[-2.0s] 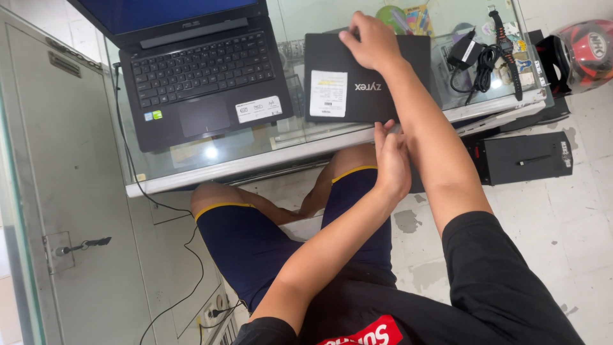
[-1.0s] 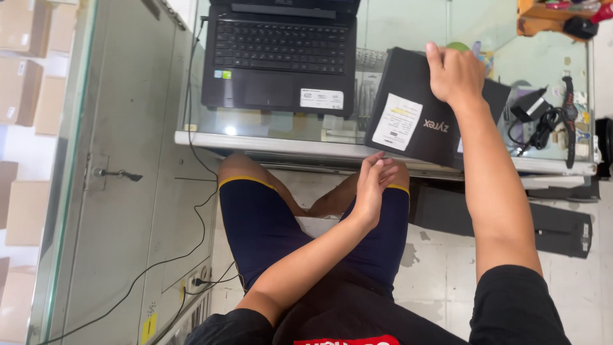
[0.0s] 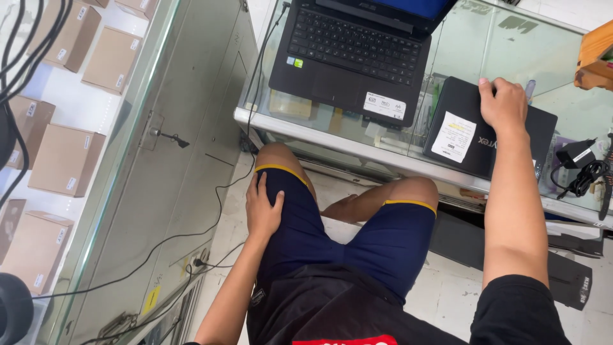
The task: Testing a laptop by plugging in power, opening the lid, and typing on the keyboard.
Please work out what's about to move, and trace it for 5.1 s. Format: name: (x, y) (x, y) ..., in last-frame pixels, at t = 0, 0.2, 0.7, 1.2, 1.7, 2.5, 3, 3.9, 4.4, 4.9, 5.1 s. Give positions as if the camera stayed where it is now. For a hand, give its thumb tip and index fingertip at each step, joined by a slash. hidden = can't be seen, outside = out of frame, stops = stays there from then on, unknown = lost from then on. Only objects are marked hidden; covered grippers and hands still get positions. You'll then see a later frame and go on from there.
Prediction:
left hand: (280, 191)/(264, 173) (276, 188)/(261, 171) (276, 188)/(262, 170) (275, 187)/(262, 169) (276, 186)/(263, 168) (282, 187)/(269, 167) (283, 183)/(274, 165) stops
right hand: (482, 78)/(494, 100) (481, 80)/(487, 95) (450, 85)/(453, 78) (389, 77)/(395, 64) (389, 78)/(395, 64) (390, 79)/(396, 63) (390, 78)/(397, 64) (342, 95)/(350, 59) (334, 95)/(351, 60) (342, 145)/(357, 111) (358, 165)/(371, 137)

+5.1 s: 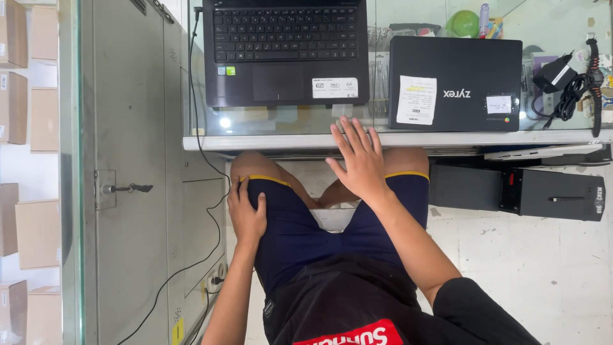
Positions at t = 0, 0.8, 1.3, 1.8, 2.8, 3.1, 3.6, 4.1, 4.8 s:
left hand: (261, 193)/(246, 178) (259, 191)/(244, 174) (258, 192)/(243, 177) (255, 188)/(243, 180) (254, 204)/(250, 208) (238, 134)/(228, 128) (242, 93)/(213, 80) (241, 94)/(218, 83) (244, 94)/(218, 82)
right hand: (327, 157)/(331, 126) (337, 147)/(335, 129) (337, 148)/(336, 130) (337, 147)/(337, 129) (331, 145)/(338, 123) (331, 63)/(340, 39) stops

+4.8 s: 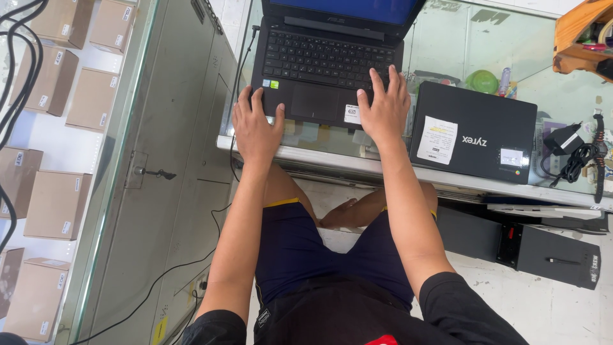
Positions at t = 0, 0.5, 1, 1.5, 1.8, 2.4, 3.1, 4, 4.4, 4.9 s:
left hand: (282, 105)/(261, 91) (281, 105)/(261, 91) (281, 106)/(261, 91) (283, 88)/(265, 74) (278, 51)/(268, 25) (281, 52)/(270, 25) (279, 52)/(271, 26) (273, 51)/(260, 29) (280, 51)/(270, 23) (280, 51)/(273, 23)

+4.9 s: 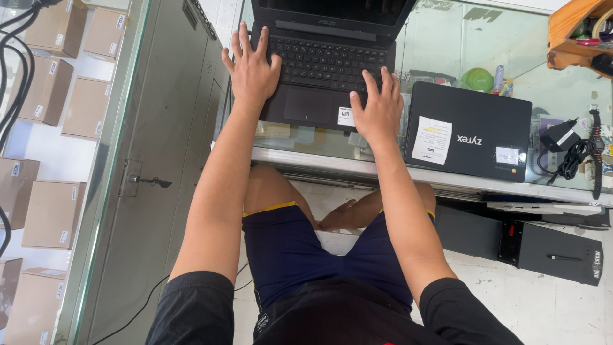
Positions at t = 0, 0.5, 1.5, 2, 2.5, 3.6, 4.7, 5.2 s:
left hand: (273, 56)/(264, 28) (273, 56)/(265, 29) (268, 54)/(256, 21) (270, 53)/(253, 21) (271, 54)/(259, 26) (282, 215)/(272, 203) unknown
right hand: (355, 93)/(365, 72) (355, 92)/(365, 73) (354, 92)/(364, 72) (361, 103)/(372, 82) (454, 151)/(466, 140) (457, 160)/(452, 158) (458, 167)/(452, 161) (455, 166)/(450, 161)

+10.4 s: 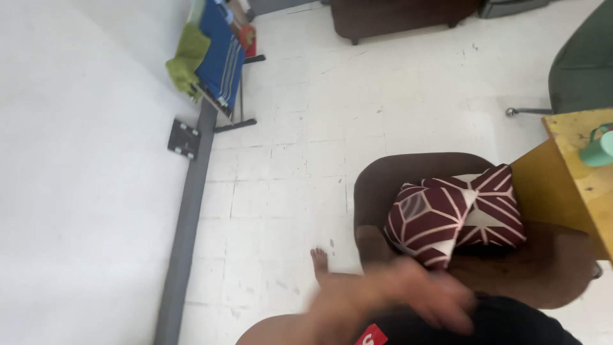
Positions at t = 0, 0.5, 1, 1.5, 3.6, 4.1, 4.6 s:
left hand: outside/(400, 260) outside outside outside unknown
right hand: (422, 266)/(449, 276) (408, 237)/(413, 253) (362, 162)/(362, 175) (567, 84)/(567, 98) outside outside outside

